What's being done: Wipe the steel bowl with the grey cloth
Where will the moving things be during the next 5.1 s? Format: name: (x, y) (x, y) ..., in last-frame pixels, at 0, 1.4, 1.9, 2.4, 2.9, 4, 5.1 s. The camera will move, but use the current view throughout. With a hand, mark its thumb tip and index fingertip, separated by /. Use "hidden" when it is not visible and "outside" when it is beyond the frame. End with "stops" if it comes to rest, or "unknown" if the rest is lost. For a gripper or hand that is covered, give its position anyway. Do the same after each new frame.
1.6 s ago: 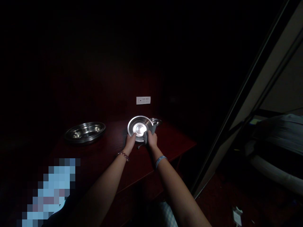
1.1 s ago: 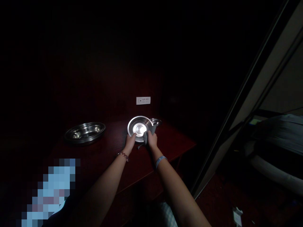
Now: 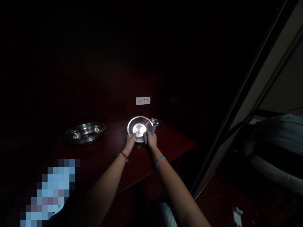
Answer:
round steel bowl: (140, 129) (140, 136) (140, 143) (136, 140) stops
grey cloth: (148, 135) (148, 141) (152, 145) (151, 142) (149, 139) stops
right hand: (148, 131)/(145, 133) (146, 137)/(143, 138) (145, 146)/(144, 144) unknown

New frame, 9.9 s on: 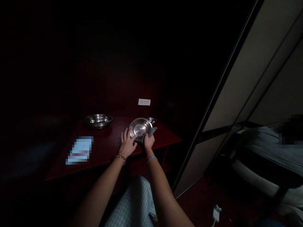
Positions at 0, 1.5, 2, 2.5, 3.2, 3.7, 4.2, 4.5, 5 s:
round steel bowl: (140, 130) (138, 131) (135, 130) (134, 130) (135, 133) (132, 135) (130, 135) (129, 135) (129, 137)
grey cloth: (150, 133) hidden (144, 134) (145, 136) (148, 135) (145, 135) (140, 134) (137, 133) (130, 135)
left hand: (134, 142)/(137, 137) (137, 134)/(137, 137) (132, 130)/(134, 132) (128, 128)/(132, 130) (127, 129)/(128, 133) (124, 129)/(125, 133) (121, 132)/(123, 132) stops

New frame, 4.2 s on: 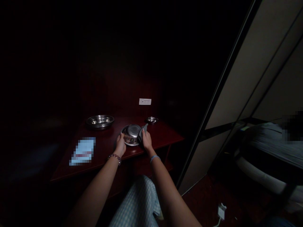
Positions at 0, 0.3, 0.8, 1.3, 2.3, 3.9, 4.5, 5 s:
grey cloth: (142, 134) (139, 133) (132, 135) (125, 133) (132, 129) (130, 133) (129, 130) (132, 129)

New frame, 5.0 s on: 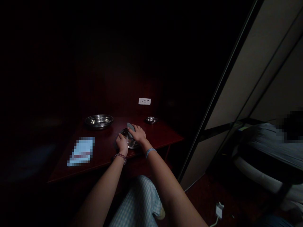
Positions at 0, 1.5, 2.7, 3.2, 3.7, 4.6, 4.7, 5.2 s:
round steel bowl: (131, 139) (131, 138) (138, 129) (141, 131) (138, 131) (143, 128) (143, 128) (137, 128)
grey cloth: (131, 129) (140, 133) hidden (151, 137) (150, 136) (148, 135) (148, 135) (143, 134)
left hand: (119, 133)/(124, 137) (119, 131)/(124, 136) (135, 129)/(137, 131) (142, 140)/(148, 139) (139, 141)/(143, 143) (142, 138)/(134, 126) (141, 136)/(134, 127) (134, 133)/(132, 129)
right hand: (128, 128)/(131, 125) (139, 131)/(140, 128) unknown

